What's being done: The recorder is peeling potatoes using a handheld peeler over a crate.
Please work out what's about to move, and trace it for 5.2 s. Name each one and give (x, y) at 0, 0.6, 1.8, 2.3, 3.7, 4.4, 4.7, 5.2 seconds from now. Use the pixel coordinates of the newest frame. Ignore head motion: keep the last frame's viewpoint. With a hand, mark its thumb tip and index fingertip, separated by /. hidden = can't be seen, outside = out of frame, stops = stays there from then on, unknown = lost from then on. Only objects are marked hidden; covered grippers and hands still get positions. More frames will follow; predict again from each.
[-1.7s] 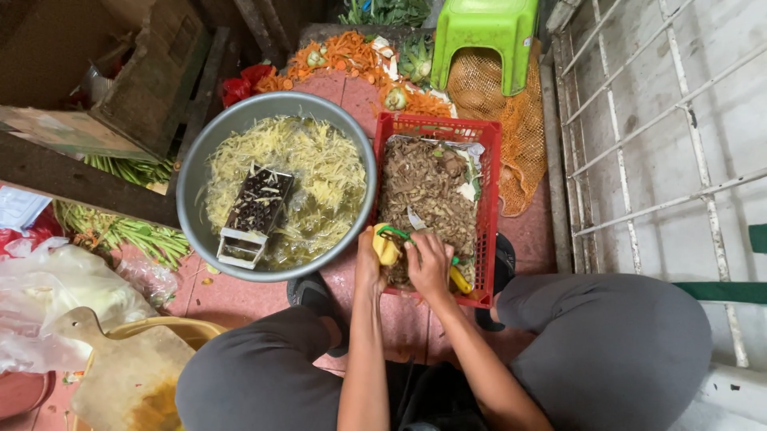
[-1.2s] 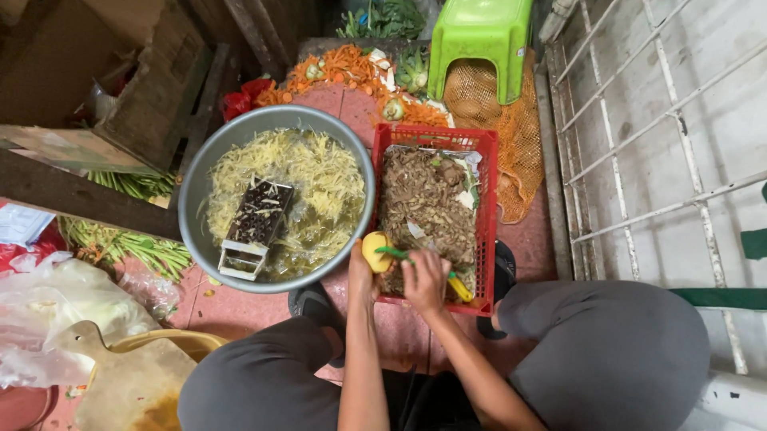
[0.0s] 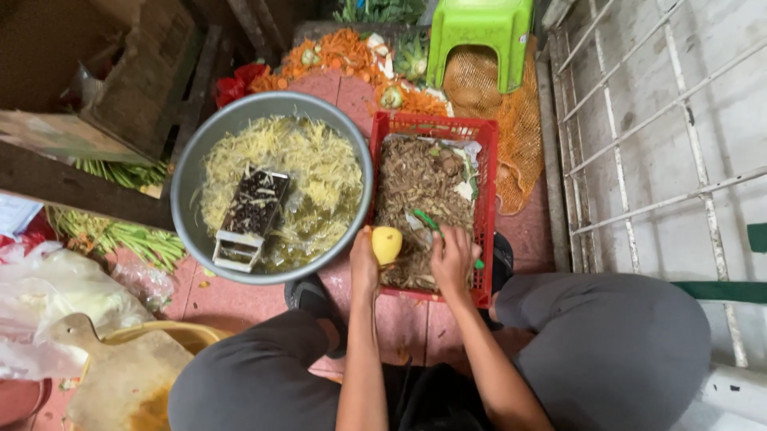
green handheld peeler: (440, 232) (420, 233) (437, 237) (417, 262) (400, 251) (439, 230) (416, 241) (407, 235)
potato: (386, 244) (387, 239) (361, 230) hidden (290, 210) stops
left hand: (363, 227)/(378, 227) (364, 230)/(374, 226) (372, 231)/(343, 214) (447, 186)/(451, 184) (518, 191)/(510, 180) (368, 214)/(385, 210) (363, 216)/(381, 215) (372, 215)/(379, 222)
right hand: (428, 234)/(431, 230) (422, 236)/(425, 232) (420, 241)/(420, 238) (408, 255)/(409, 249) (387, 256)/(383, 256) (439, 242)/(442, 236) (414, 248)/(421, 237) (407, 241)/(411, 233)

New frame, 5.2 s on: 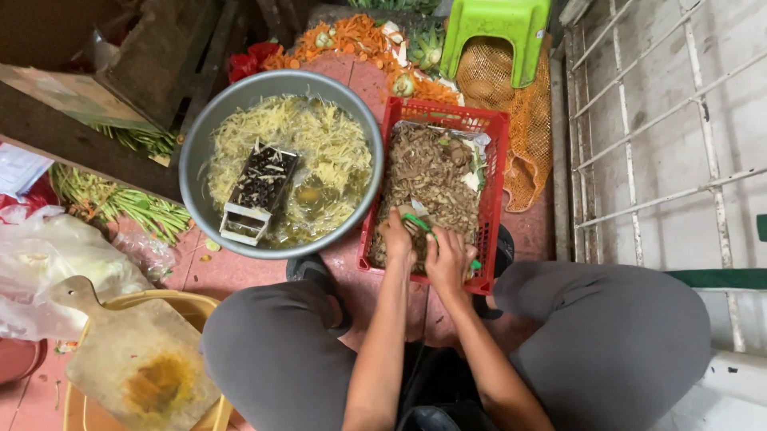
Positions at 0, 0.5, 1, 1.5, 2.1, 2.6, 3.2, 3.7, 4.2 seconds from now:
green handheld peeler: (429, 231) (434, 227) (452, 220) (434, 221) (458, 216) (421, 237) (429, 224) (421, 229) (446, 217)
left hand: (393, 210)/(398, 218) (401, 218)/(401, 223) (403, 214)/(418, 215) (398, 218)/(412, 222) (391, 211)/(403, 215) (380, 216)/(396, 216) (394, 215)/(410, 216) (389, 211)/(400, 210) (394, 214)/(400, 215)
right hand: (429, 237)/(433, 229) (434, 235)/(436, 225) (451, 226)/(456, 220) (435, 229)/(437, 220) (456, 223)/(460, 217) (422, 243)/(425, 236) (430, 229)/(433, 222) (422, 232)/(426, 225) (444, 223)/(447, 215)

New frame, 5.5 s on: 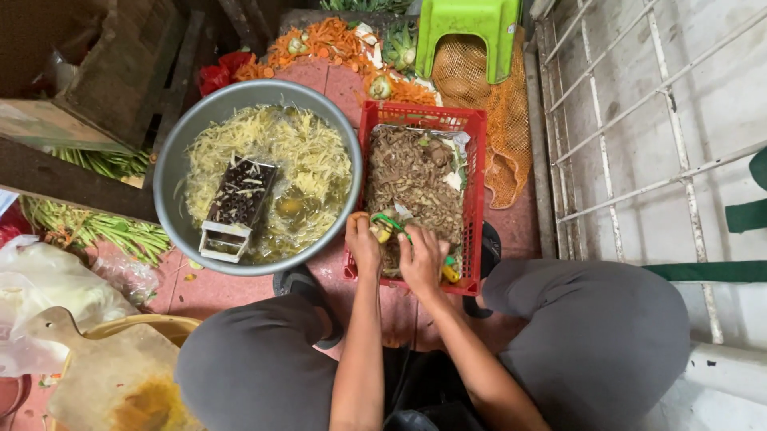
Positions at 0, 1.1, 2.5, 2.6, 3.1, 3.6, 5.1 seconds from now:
green handheld peeler: (403, 231) (405, 215) (408, 227) (409, 222) (403, 227) (432, 205) (409, 217)
left hand: (362, 217)/(369, 217) (370, 211)/(384, 210) (368, 205)/(381, 206) (371, 210)/(380, 213) (363, 210)/(371, 209) (357, 206)/(381, 205) (374, 213)/(385, 213)
right hand: (402, 236)/(406, 228) (407, 222)/(409, 215) (412, 243)/(414, 223) (414, 239)/(414, 220) (410, 241)/(407, 224) (429, 221)/(434, 201) (419, 232)/(423, 224)

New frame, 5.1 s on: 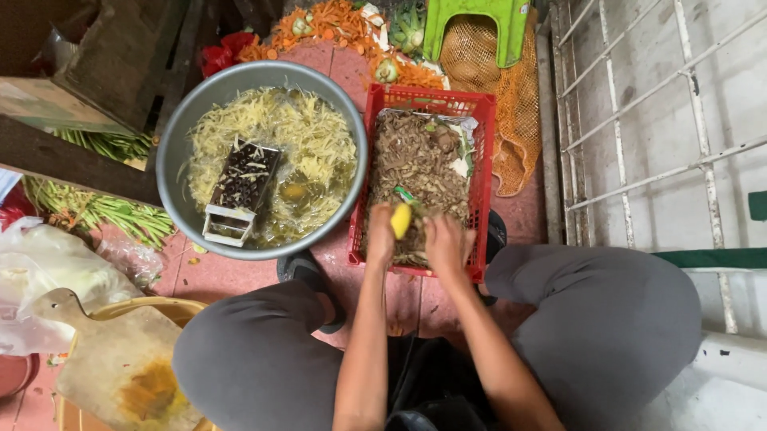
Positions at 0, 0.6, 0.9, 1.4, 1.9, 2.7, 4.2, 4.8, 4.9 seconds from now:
green handheld peeler: (418, 208) (427, 207) (424, 215) (413, 214) (410, 224) (433, 210) (405, 223) (410, 217) (430, 208)
potato: (399, 219) (399, 217) (384, 209) (391, 217) (382, 216) (382, 213) stops
left hand: (383, 204)/(394, 204) (382, 202)/(390, 198) (362, 194)/(383, 193) (374, 198)/(386, 203) (365, 200)/(382, 208) (362, 197)/(385, 198) (358, 198)/(378, 200) stops
right hand: (429, 223)/(432, 215) (433, 218)/(435, 208) (429, 229)/(430, 214) (420, 225)/(421, 211) (415, 233)/(419, 224) (435, 222)/(440, 212) (409, 231)/(413, 222) (418, 228)/(420, 218) (431, 223)/(435, 215)

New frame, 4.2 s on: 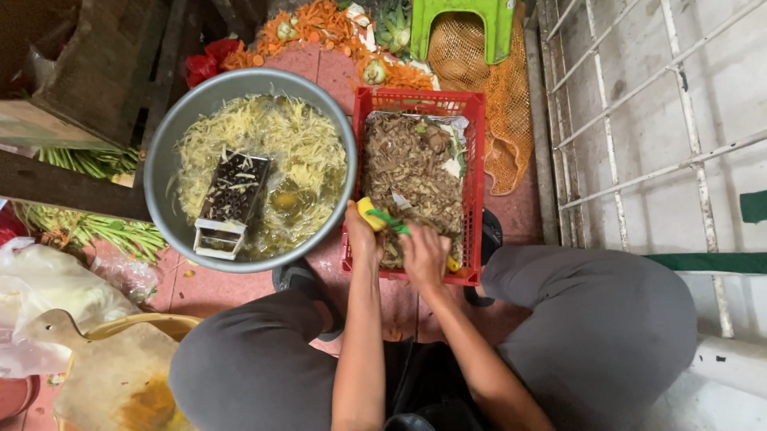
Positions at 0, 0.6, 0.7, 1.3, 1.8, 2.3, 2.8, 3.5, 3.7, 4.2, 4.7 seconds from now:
green handheld peeler: (399, 226) (404, 220) (424, 210) (434, 214) (431, 219) (409, 214) (404, 229) (444, 210) (428, 216) (427, 213) (429, 208)
left hand: (351, 203)/(371, 204) (353, 204)/(364, 205) (353, 204)/(365, 204) (362, 201)/(362, 204) (350, 205)/(370, 205) (363, 208)/(374, 209) (367, 212)/(379, 208) (370, 197)/(376, 201) (364, 203)/(364, 206) (363, 211)/(377, 208) (354, 200)/(371, 200)
right hand: (404, 234)/(407, 225) (412, 231)/(414, 221) (425, 226)/(429, 218) (434, 222)/(440, 215) (434, 228)/(437, 221) (413, 222)/(414, 218) (410, 236)/(415, 226) (442, 219)/(448, 212) (430, 224)/(433, 217) (428, 224)/(434, 216) (423, 217)/(418, 215)

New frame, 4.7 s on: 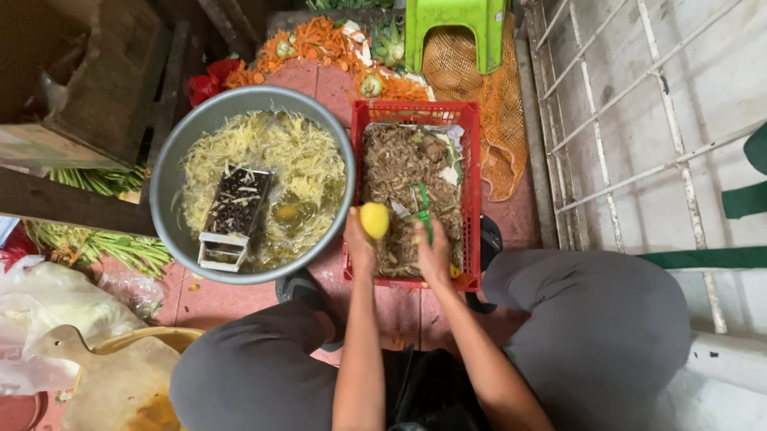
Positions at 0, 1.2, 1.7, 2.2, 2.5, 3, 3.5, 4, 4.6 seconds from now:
green handheld peeler: (424, 214) (414, 223) (414, 224) (392, 229) (417, 221) (405, 220) (397, 229) (417, 219) (399, 233)
potato: (374, 219) (359, 229) (367, 227) (363, 226) (365, 226) (363, 225) (370, 231) (370, 232) (366, 225)
left hand: (350, 208)/(367, 208) (341, 224)/(352, 218) (344, 220)/(357, 216) (342, 221)/(353, 216) (342, 220)/(352, 215) (344, 220)/(356, 213) (356, 220)/(375, 217) (355, 220)/(376, 215) (341, 220)/(362, 208)
right hand: (418, 223)/(414, 221) (418, 233)/(414, 231) (417, 233)/(421, 223) (396, 238)/(401, 230) (421, 231)/(424, 224) (408, 230)/(413, 228) (402, 235)/(407, 227) (422, 227)/(425, 221) (402, 240)/(408, 230)

